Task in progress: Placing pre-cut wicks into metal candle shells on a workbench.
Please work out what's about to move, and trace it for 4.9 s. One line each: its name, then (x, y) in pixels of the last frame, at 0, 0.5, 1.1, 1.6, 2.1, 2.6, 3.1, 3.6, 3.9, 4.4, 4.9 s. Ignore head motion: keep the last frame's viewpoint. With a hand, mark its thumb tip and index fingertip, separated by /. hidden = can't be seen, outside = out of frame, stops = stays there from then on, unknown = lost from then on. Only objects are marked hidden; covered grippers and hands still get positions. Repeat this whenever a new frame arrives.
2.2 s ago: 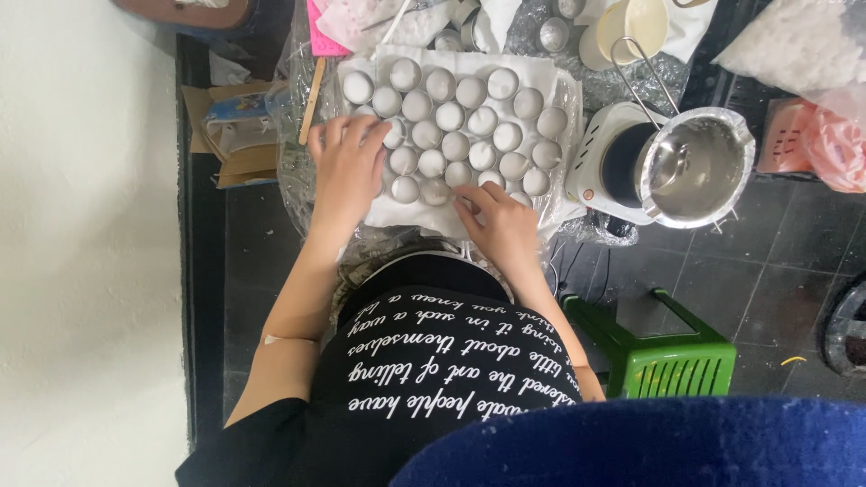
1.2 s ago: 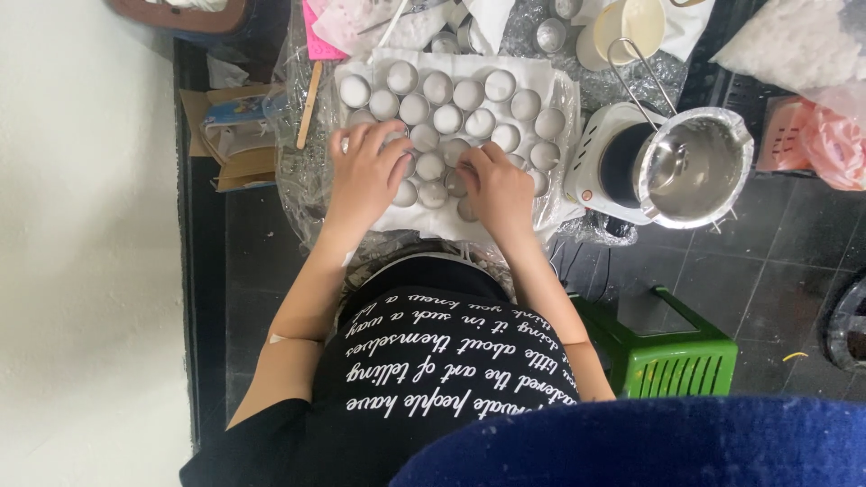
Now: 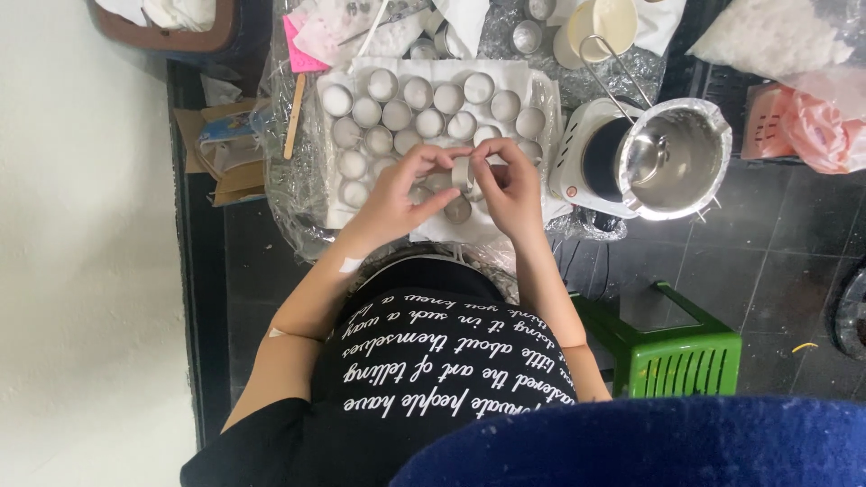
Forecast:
round metal tealight shell: (461, 173) (462, 178) (457, 184) (457, 184) (428, 158) (439, 152) stops
round metal tealight shell: (396, 115) (396, 115) (396, 115) (396, 115) (396, 115) (396, 115) (396, 115) (396, 115) (399, 115) (434, 149) (463, 181)
left hand: (456, 194)/(448, 167) (451, 200)/(450, 166) (454, 205)/(444, 163) (451, 204)/(444, 167) (430, 177)/(417, 159) (400, 160)/(388, 120) (395, 151)/(380, 112) (407, 130)/(403, 93) (405, 129)/(397, 102) (424, 149)/(417, 148) (459, 205)/(445, 173)
right hand: (476, 161)/(478, 157) (472, 184)/(480, 183) (560, 164)/(564, 163) (702, 175)/(709, 159) (693, 190)/(677, 168) (634, 185)/(625, 168) (626, 180)/(638, 170) (617, 182)/(621, 172) (592, 180)/(596, 174) (482, 188)/(484, 169) (464, 203)/(484, 180)

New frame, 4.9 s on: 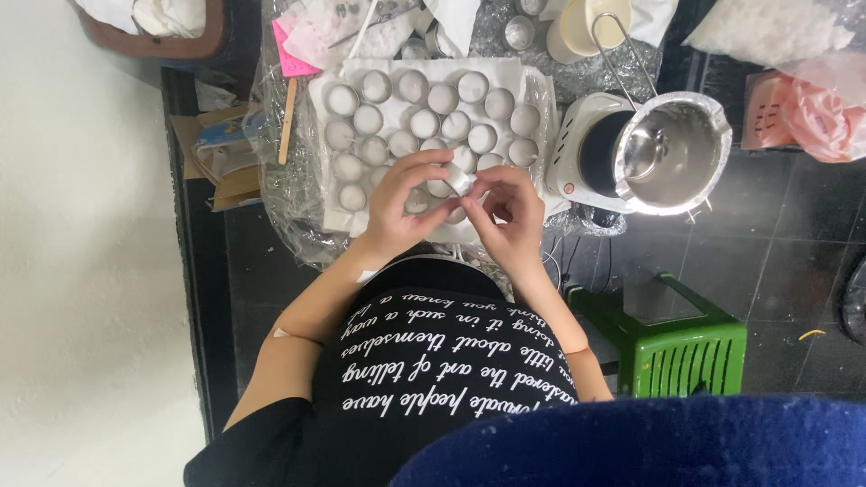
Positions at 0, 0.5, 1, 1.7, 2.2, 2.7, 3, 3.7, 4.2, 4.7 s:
round metal tealight shell: (459, 179) (460, 188) (457, 184) (460, 187) (463, 186) (464, 188) (463, 186) (474, 192) (474, 202) (467, 219)
left hand: (459, 202)/(443, 170) (457, 200)/(444, 175) (454, 197)/(442, 173) (455, 197)/(445, 173) (458, 197)/(447, 175) (457, 197)/(452, 178) (455, 198)/(447, 176) (465, 202)/(461, 189) (465, 210)/(463, 190) (469, 226)/(465, 203)
right hand: (464, 200)/(483, 176) (478, 195)/(485, 191) (471, 194)/(480, 193) (468, 203)/(474, 197) (473, 200)/(480, 196) (469, 208)/(472, 201) (473, 211)/(475, 205) (477, 200)/(490, 196) (475, 200)/(488, 192) (474, 206)/(485, 204)

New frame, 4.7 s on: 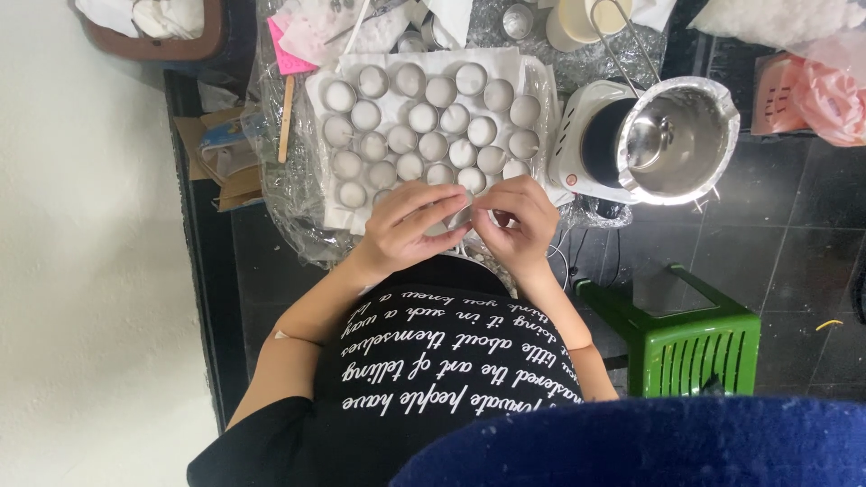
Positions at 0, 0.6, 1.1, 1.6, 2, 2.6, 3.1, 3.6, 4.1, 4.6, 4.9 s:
round metal tealight shell: (459, 214) (461, 217) (462, 221) (464, 217) (455, 205) (450, 203) (419, 191) (432, 193) (458, 206) stops
left hand: (467, 221)/(461, 198) (465, 220)/(466, 197) (474, 233)/(466, 199) (470, 226)/(459, 191) (464, 220)/(448, 180) (464, 222)/(445, 183) (444, 203)/(422, 164) (458, 212)/(438, 171) (469, 230)/(454, 174) (472, 236)/(460, 179) (472, 238)/(462, 180)
right hand: (472, 200)/(483, 198) (475, 204)/(480, 200) (475, 212)/(482, 212) (478, 215)/(485, 211) (688, 171)/(690, 167) (690, 166)/(704, 171) (699, 158)/(707, 158) (698, 159)/(728, 140) (500, 190)/(501, 184) (482, 205)/(487, 201) (484, 208)/(484, 203)

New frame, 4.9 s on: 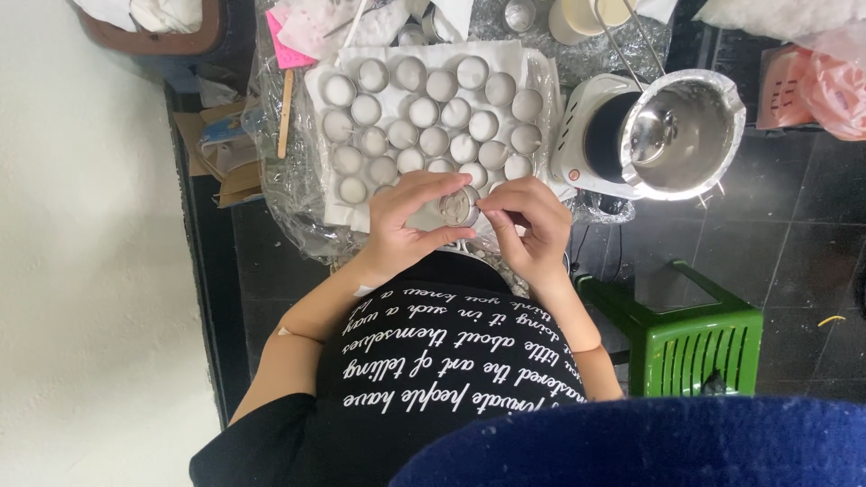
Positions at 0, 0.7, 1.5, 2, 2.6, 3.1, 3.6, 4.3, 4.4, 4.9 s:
round metal tealight shell: (457, 206) (463, 189) (464, 191) (537, 193) (672, 238) (560, 231) (377, 132) (417, 98) (405, 97) (405, 97)
thin metal tool with pink tip: hidden hidden hidden hidden hidden hidden hidden (627, 198) (601, 186) hidden
left hand: (473, 235)/(462, 177) (460, 212)/(460, 164) (467, 213)/(453, 167) (501, 215)/(512, 140) (654, 256)/(703, 174) (567, 251)/(597, 198) (387, 120)/(379, 117) (434, 119)/(418, 88) (431, 125)/(415, 78) (441, 134)/(420, 87)
right hand: (485, 204)/(485, 200) (489, 202)/(491, 198) (499, 202)/(502, 198) (627, 193)/(622, 200) (690, 183)/(700, 164) (723, 168)/(719, 169) (713, 164)/(705, 169) (672, 183)/(638, 158) (641, 166)/(608, 152) (485, 142)/(503, 111)

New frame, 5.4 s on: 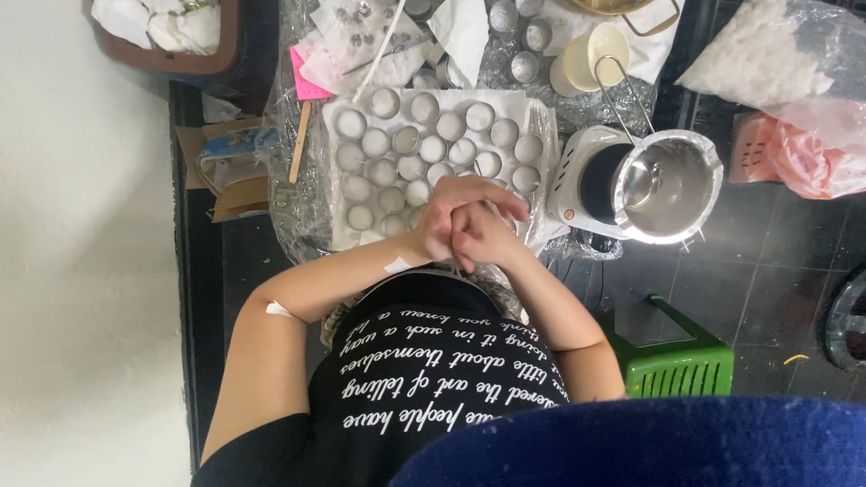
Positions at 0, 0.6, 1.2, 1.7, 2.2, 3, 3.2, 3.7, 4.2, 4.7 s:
round metal tealight shell: (392, 226) (392, 226) (392, 226) (392, 226) (423, 210) (475, 183) (477, 187) (464, 182) (449, 179) (454, 183)
left hand: (433, 214)/(515, 207) (451, 307)/(510, 254) (432, 293)/(453, 302) (407, 159)/(410, 124) (382, 174)/(383, 153) (455, 189)/(464, 161) (453, 195)/(460, 164) (460, 204)/(466, 158) (422, 172)/(462, 177) (429, 171)/(474, 174)
right hand: (449, 245)/(464, 256) (588, 189)/(496, 126) (515, 268)/(417, 245) (440, 197)/(447, 167) (418, 232)/(423, 220) (491, 194)/(484, 192) (497, 189)/(481, 191) (486, 194)/(480, 203) (477, 208)/(479, 200) (476, 214)/(481, 199)

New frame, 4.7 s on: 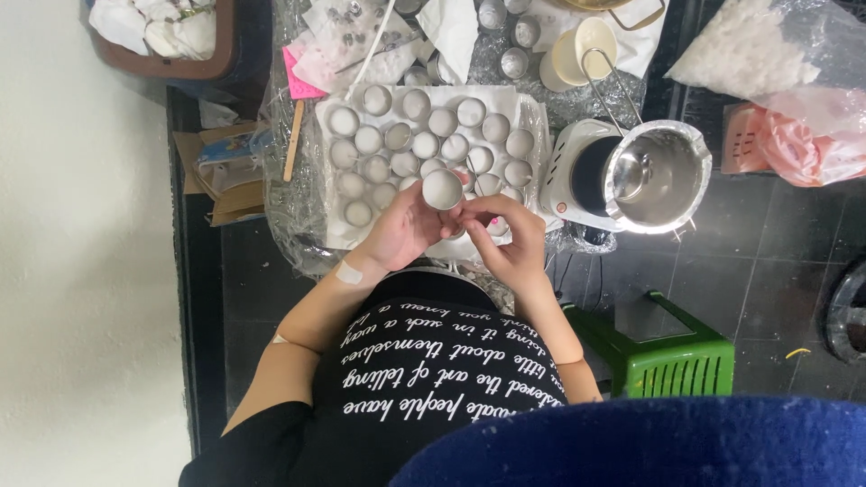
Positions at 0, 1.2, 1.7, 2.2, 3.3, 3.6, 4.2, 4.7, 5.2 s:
round metal tealight shell: (442, 189) (378, 185) (385, 223) stops
round metal tealight shell: (410, 217) (410, 217) (410, 217) (411, 212) (421, 207) (430, 207) (420, 203) (414, 213) (414, 213)
left hand: (419, 178)/(464, 179) (383, 207)/(379, 166) (383, 240)/(389, 213) (409, 229)/(415, 191) (418, 221)/(409, 196) (427, 224)/(417, 196) (425, 217)/(420, 186) (417, 237)/(423, 195) (405, 145)/(402, 124)
right hand: (467, 219)/(471, 204) (453, 187)/(454, 169) (423, 233)/(420, 222) (423, 225)/(427, 219) (429, 219)/(426, 208) (438, 220)/(436, 210) (681, 182)/(680, 165) (666, 180)/(666, 174) (663, 196)/(671, 161)

